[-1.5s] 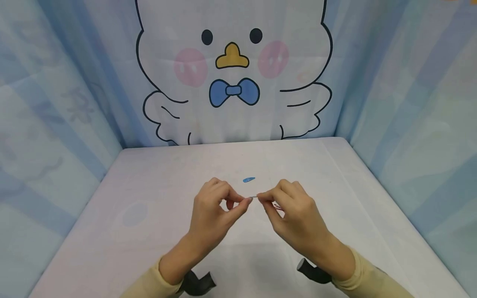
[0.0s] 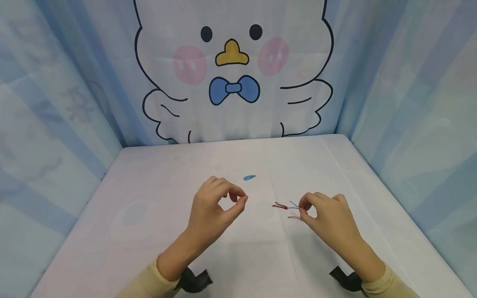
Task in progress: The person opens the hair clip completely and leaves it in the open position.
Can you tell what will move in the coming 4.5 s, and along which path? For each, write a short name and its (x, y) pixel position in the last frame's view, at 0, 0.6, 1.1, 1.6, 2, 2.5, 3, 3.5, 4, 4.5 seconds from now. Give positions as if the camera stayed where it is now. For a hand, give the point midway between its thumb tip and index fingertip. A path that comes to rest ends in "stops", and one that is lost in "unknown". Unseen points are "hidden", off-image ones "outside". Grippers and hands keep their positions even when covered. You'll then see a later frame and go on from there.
blue snap hair clip: (295, 206) (304, 227) (306, 227) (305, 227) (305, 227) (305, 227) hidden hidden hidden hidden
blue snap hair clip: (250, 177) (250, 177) (250, 177) (253, 175) (251, 174) (249, 173) (265, 179) (275, 199) (268, 201) (264, 194)
left hand: (245, 196) (247, 185) (249, 179) (252, 175) (252, 174) (252, 173) (266, 179) (271, 198) (262, 201) (258, 197)
right hand: (303, 209) (312, 227) (311, 227) (309, 225) (306, 229) (294, 222) (285, 200) (280, 199) stops

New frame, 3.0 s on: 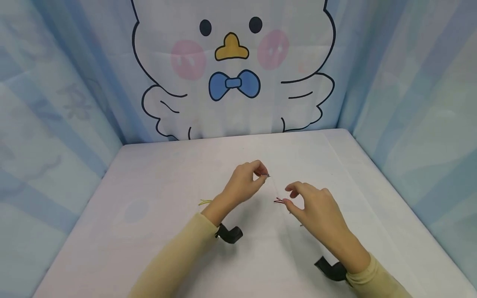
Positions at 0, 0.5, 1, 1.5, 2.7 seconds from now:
blue snap hair clip: (267, 175) (278, 195) (271, 197) (267, 190) (232, 187)
left hand: (267, 175) (272, 194) (263, 198) (259, 194) (229, 187)
right hand: (287, 196) (282, 195) (281, 197) (278, 196) (283, 185)

